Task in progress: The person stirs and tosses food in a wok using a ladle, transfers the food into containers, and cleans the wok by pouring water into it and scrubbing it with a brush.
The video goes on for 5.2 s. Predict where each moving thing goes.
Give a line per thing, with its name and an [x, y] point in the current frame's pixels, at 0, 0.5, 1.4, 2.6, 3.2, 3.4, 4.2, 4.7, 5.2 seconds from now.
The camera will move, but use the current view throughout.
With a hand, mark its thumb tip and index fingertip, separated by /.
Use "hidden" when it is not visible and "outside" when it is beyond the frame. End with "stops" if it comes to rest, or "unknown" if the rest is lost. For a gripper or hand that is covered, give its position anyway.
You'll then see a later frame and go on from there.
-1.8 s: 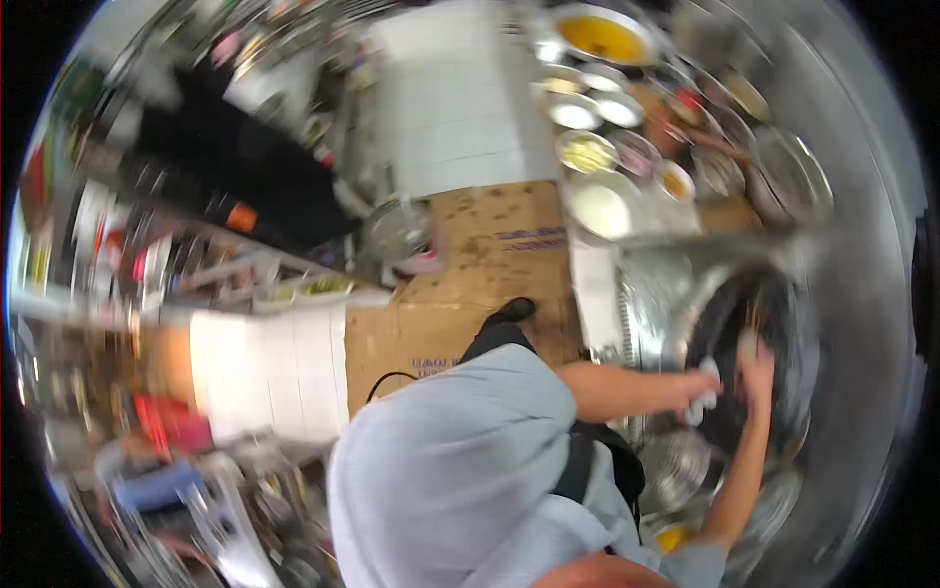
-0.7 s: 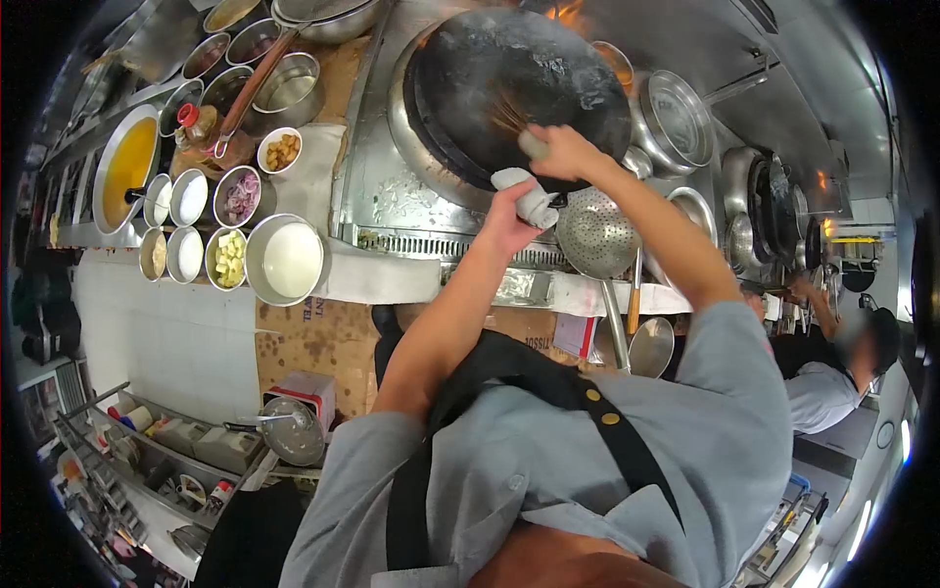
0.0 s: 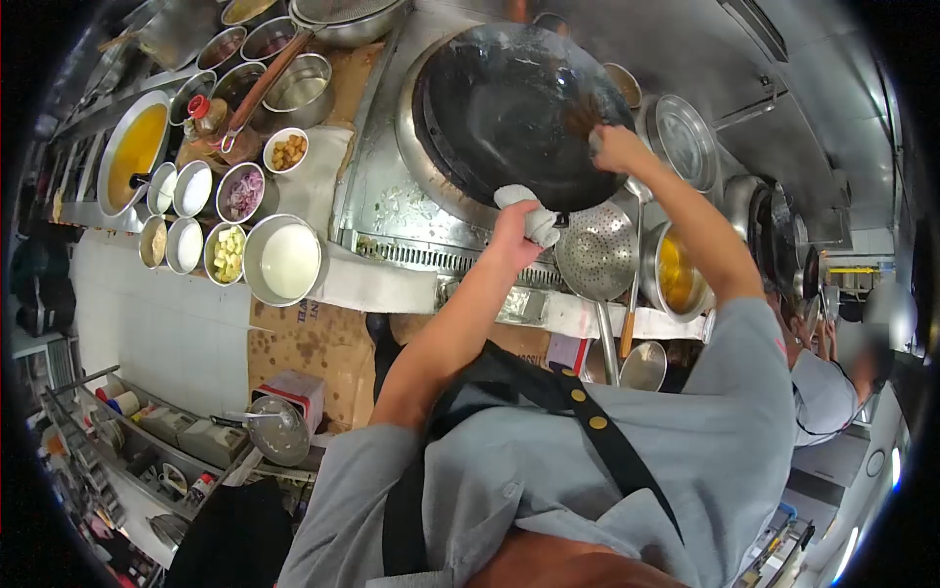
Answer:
black wok: [526, 118] [528, 118] [536, 145] [547, 199] [546, 190] [538, 179] [536, 117] [529, 114] [528, 122]
bamboo wok brush: [590, 126] [547, 129] [649, 190] [647, 241] hidden hidden [674, 282] [634, 310] [662, 244]
white cloth: [529, 213] [529, 213] [540, 269] [488, 353] [495, 358] [496, 362] [528, 217] [530, 214] [520, 217]
left hand: [536, 203]/[540, 199] [540, 202]/[542, 204] [549, 262]/[544, 255] [495, 342]/[504, 346] [498, 348]/[520, 358] [494, 352]/[523, 359] [540, 204]/[540, 207] [538, 203]/[539, 206] [532, 196]/[530, 203]
right hand: [601, 160]/[598, 135] [568, 153]/[556, 124] [667, 232]/[661, 193] [671, 305]/[676, 267] [663, 304]/[664, 264] [645, 290]/[643, 248] [666, 319]/[686, 295] [632, 345]/[643, 324] [658, 292]/[672, 261]

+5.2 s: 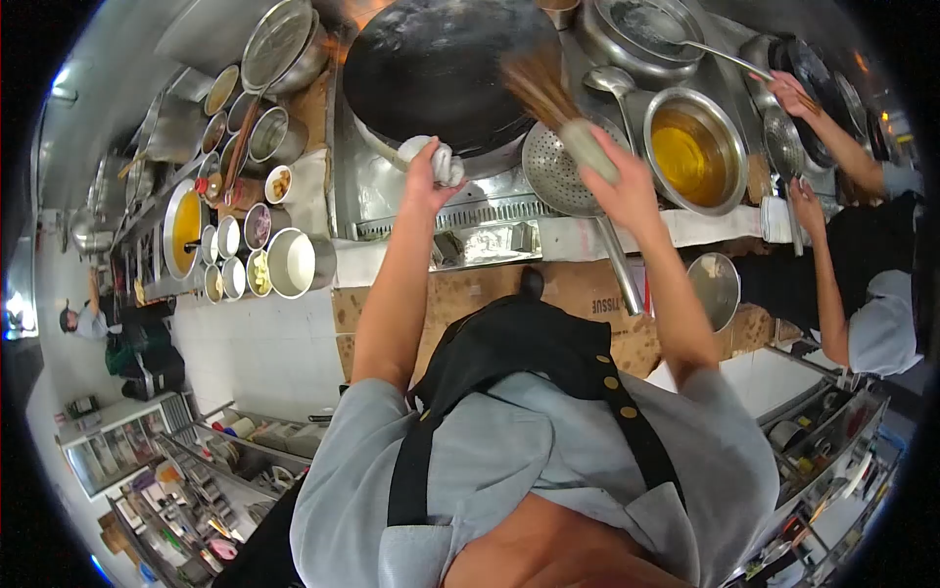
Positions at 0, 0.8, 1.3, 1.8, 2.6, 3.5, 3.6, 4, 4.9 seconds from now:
bamboo wok brush: [562, 118] [437, 36] [504, 24] outside [550, 118] [577, 188] [504, 226] [378, 219] [381, 219]
white cloth: [435, 160] [344, 316] [315, 264] [288, 259] [296, 257] [439, 310] [436, 329] [374, 403] [400, 291]
steel ladle with wooden handle: [624, 118] [624, 118] [624, 118] [624, 118] [624, 118] [624, 118] [624, 118] [624, 118] [642, 163]
left hand: [433, 137]/[442, 144] [334, 306]/[351, 297] [312, 254]/[325, 243] [283, 257]/[299, 246] [290, 252]/[304, 246] [441, 303]/[447, 292] [433, 327]/[434, 307] [372, 406]/[364, 382] [401, 288]/[407, 276]
right hand: [588, 174]/[593, 132] [462, 61]/[454, 38] [518, 53]/[518, 37] [506, 9]/outside [524, 170]/[551, 136] [594, 244]/[605, 214] [540, 273]/[543, 238] [372, 264]/[380, 231] [642, 227]/[653, 201]

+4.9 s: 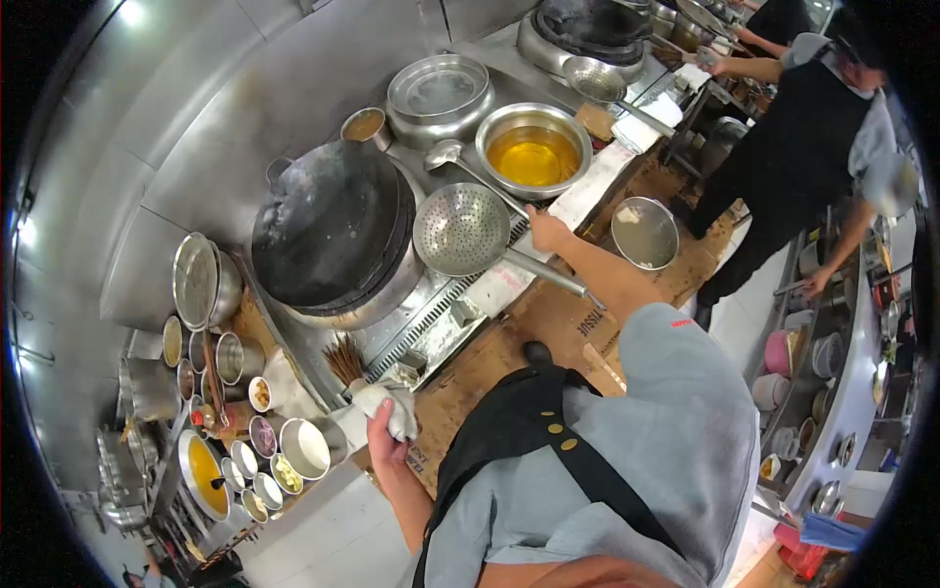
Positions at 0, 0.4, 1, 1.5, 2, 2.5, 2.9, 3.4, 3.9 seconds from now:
white cloth: [389, 406] [422, 405] [394, 438] [354, 432] [385, 442] [382, 410] [375, 425] [390, 430] [388, 435]
steel ladle with wooden handle: [492, 188] [476, 108] [469, 102] [448, 113] [443, 92] [379, 59] [458, 84] [420, 85] [450, 77]
left hand: [387, 402]/[389, 393] [416, 399]/[418, 391] [386, 436]/[392, 427] [350, 427]/[353, 417] [379, 439]/[381, 429] [376, 404]/[379, 393] [369, 426]/[373, 410] [379, 428]/[380, 414] [378, 435]/[383, 419]
right hand: [539, 233]/[532, 209] [511, 152]/[509, 136] [485, 101]/[491, 104] [473, 142]/[477, 135] [447, 89]/[446, 90] [388, 79]/[393, 83] [470, 102]/[475, 101] [430, 78]/[437, 78] [468, 97]/[473, 86]

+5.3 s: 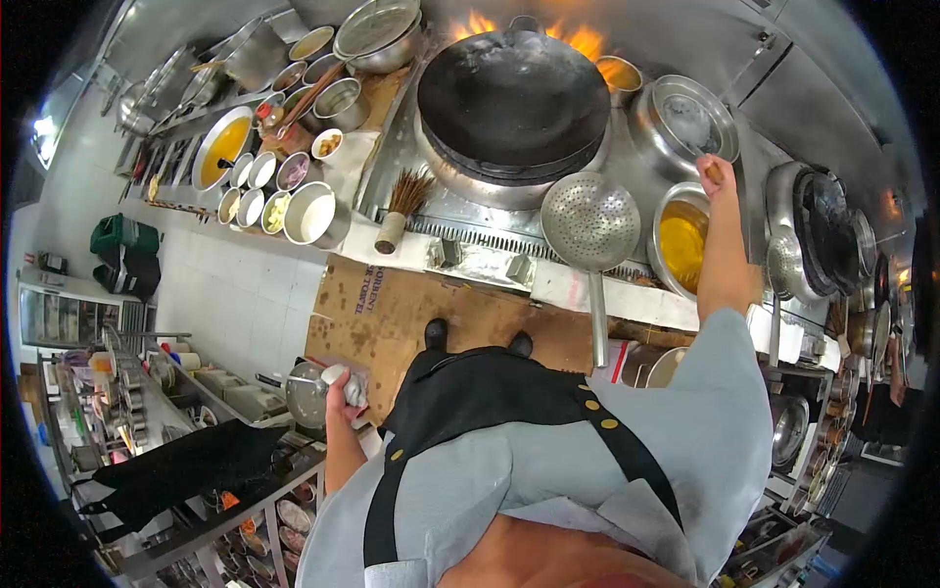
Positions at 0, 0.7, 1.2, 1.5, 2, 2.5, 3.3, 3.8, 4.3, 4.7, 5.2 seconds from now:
white cloth: [348, 387] [325, 330] [315, 335] [338, 342] [371, 338] [428, 296] [405, 205] [384, 213] [385, 222] [464, 263] [490, 462]
steel ladle with wooden handle: [696, 144] [666, 216] [539, 285] [581, 289] [635, 233] [635, 261] stops
left hand: [346, 370]/[352, 373] [329, 316]/[333, 320] [322, 323]/[326, 329] [351, 339]/[351, 341] [387, 331]/[387, 334] [412, 274]/[450, 288] [372, 186]/[422, 224] [346, 185]/[402, 217] [350, 190]/[409, 224] [432, 215]/[479, 292] [488, 432]/[499, 483]
right hand: [705, 155]/[709, 162] [665, 258]/[660, 264] [474, 331]/[476, 327] [510, 363]/[539, 343] [621, 324]/[640, 296] [526, 370]/[525, 372] [543, 302]/[538, 296] [547, 304]/[542, 296] [502, 325]/[504, 327] [476, 424]/[477, 418] outside

